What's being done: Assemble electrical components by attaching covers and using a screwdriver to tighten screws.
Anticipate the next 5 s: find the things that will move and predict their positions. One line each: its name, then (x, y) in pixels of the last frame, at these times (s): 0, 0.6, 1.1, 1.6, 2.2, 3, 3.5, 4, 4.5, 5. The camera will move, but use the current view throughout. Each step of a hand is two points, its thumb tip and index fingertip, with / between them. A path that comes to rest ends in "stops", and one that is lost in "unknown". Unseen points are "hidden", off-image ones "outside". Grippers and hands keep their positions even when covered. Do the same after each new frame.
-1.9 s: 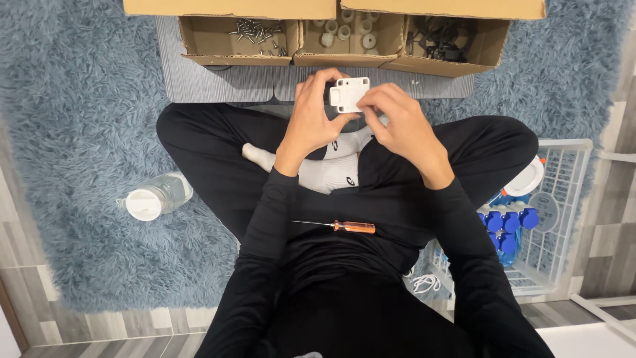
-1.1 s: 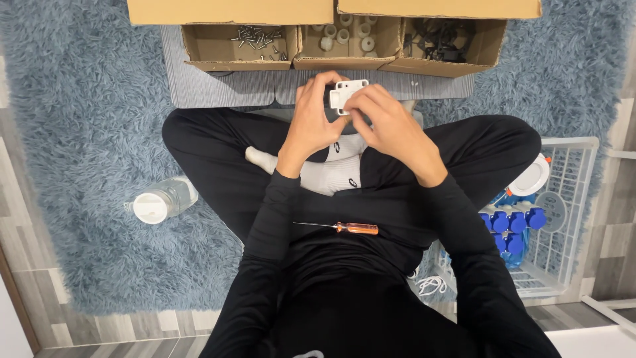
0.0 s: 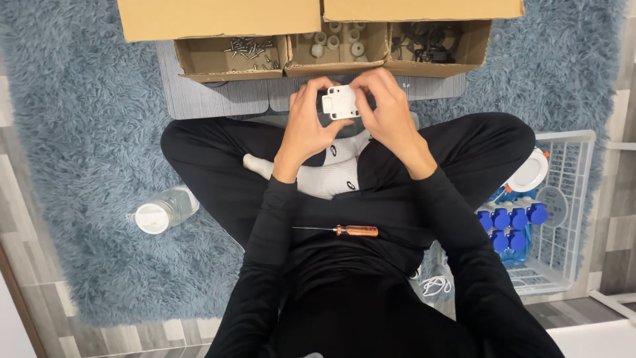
white plastic socket housing: (341, 102) (339, 105) (334, 132) (323, 131) (301, 126) (343, 133) (342, 130) (330, 139) (332, 136) (325, 136)
left hand: (354, 122)/(333, 87) (351, 125)/(331, 89) (336, 136)/(331, 106) (304, 120)/(316, 110) (281, 112)/(314, 105) (350, 151)/(349, 112) (342, 147)/(333, 110) (316, 135)/(325, 115) (333, 155)/(322, 118) (327, 148)/(321, 120)
right hand: (358, 88)/(351, 87) (355, 92)/(350, 91) (363, 89)/(358, 89) (362, 103)/(359, 94) (331, 146)/(331, 116) (360, 114)/(341, 103) (350, 127)/(343, 105) (329, 159)/(323, 150) (334, 151)/(338, 114) (335, 152)/(333, 120)

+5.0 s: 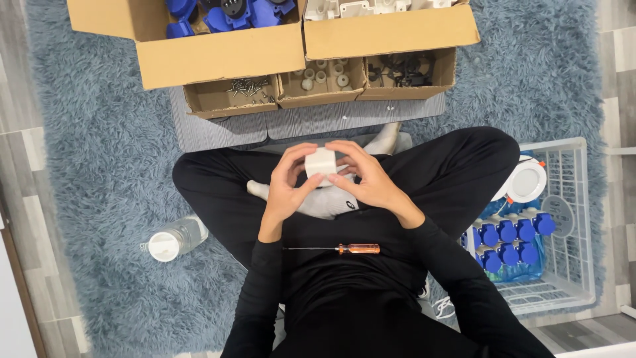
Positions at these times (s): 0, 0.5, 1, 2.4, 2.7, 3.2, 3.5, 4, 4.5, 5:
white socket with blue cover: (528, 254) (528, 254) (528, 254) (528, 254) (533, 273) (597, 235) (404, 140) (286, 142) stops
left hand: (323, 175)/(316, 149) (301, 155)/(314, 144) (325, 164)/(319, 152) (358, 161)/(355, 151) (359, 164)/(357, 152) (348, 169)/(350, 155) (331, 169)/(327, 140) (296, 153)/(283, 128) (298, 146)/(288, 124) (290, 141)/(292, 131)
right hand: (331, 178)/(327, 148) (331, 176)/(328, 142) outside (531, 271)/(539, 280) (508, 256)/(523, 258) (599, 244)/(619, 236) (410, 146)/(421, 121) (331, 143)/(327, 131) (334, 138)/(334, 128) (318, 149)/(323, 130)

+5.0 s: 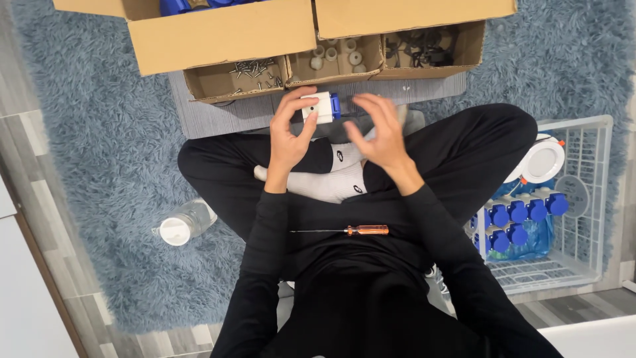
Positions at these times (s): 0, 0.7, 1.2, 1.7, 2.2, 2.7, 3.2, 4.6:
left hand: (317, 112)/(320, 100) (309, 117)/(317, 102) (318, 116)/(315, 99) (328, 111)/(304, 115) (316, 117)/(318, 104) (317, 115)/(316, 95) (327, 109)/(299, 114) (330, 108)/(315, 104)
right hand: (346, 120)/(353, 98) (316, 128)/(328, 94) (316, 128)/(329, 95) (317, 129)/(329, 97) (317, 128)/(329, 95) (317, 128)/(328, 95) (316, 127)/(327, 95) (315, 130)/(325, 101)

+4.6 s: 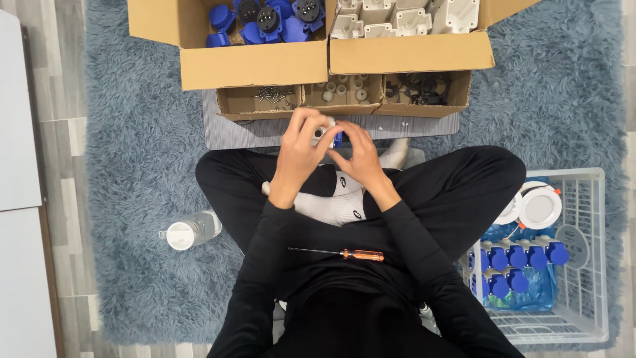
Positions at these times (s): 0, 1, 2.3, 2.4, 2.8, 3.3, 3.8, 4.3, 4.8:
orange-handled screwdriver: (349, 254) (343, 251) (411, 151) (411, 150) (410, 147) (408, 145) (411, 137) stops
left hand: (341, 128)/(328, 124) (338, 141)/(332, 131) (339, 144)/(330, 131) (339, 143)/(330, 131) (337, 143)/(330, 131) (331, 144)/(331, 118) stops
right hand: (325, 149)/(337, 123) (358, 258)/(358, 258) (435, 150)/(431, 144) (435, 148)/(431, 142) (438, 138)/(427, 142) (421, 150)/(424, 135) (422, 143)/(429, 127) (423, 138)/(428, 125) (432, 135)/(435, 126)

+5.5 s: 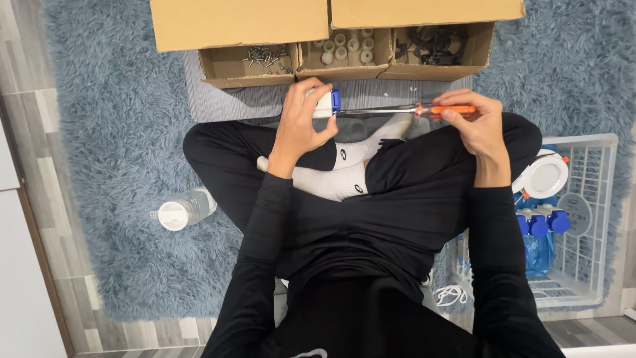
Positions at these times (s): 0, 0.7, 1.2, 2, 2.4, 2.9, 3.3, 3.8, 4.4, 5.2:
left hand: (335, 114)/(332, 84) (336, 108)/(330, 80) (313, 88)/(318, 83) (327, 114)/(327, 77) (327, 117)/(337, 98) (326, 112)/(336, 101) (341, 119)/(340, 90) (333, 112)/(339, 90) (332, 113)/(338, 93) (333, 113)/(335, 95)
right hand: (440, 109)/(443, 99) (439, 115)/(443, 105) (447, 113)/(450, 104) (453, 108)/(450, 99) (452, 109)/(448, 101) (447, 110)/(441, 103) (436, 117)/(436, 104) (445, 102)/(429, 103) (443, 95)/(430, 97) (437, 106)/(436, 95)

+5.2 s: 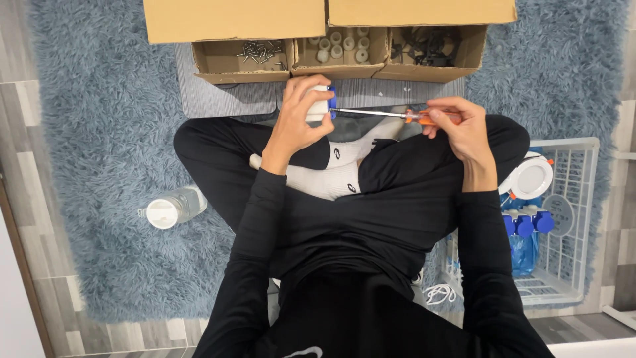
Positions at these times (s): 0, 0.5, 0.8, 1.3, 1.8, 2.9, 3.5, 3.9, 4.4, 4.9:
orange-handled screwdriver: (411, 116) (413, 111) (416, 111) (416, 110) (415, 110) (410, 112) (412, 112) (417, 111) (424, 100) (417, 107)
small metal screw: hidden hidden hidden hidden hidden hidden (335, 110) (337, 105) (268, 58) hidden
left hand: (331, 114)/(334, 96) (332, 114)/(335, 96) (332, 114)/(334, 96) (335, 115)/(337, 97) (332, 114)/(335, 97) (332, 113)/(334, 95) (332, 113)/(332, 98) (332, 105)/(340, 101) (264, 58)/(265, 59) (336, 107)/(326, 72)
right hand: (432, 111)/(430, 101) (448, 93)/(431, 99) (436, 111)/(441, 99) (434, 106)/(437, 92) (438, 103)/(435, 94) (428, 112)/(427, 103) (427, 116)/(428, 105) (436, 113)/(435, 104) (454, 101)/(447, 93) (450, 110)/(443, 101)

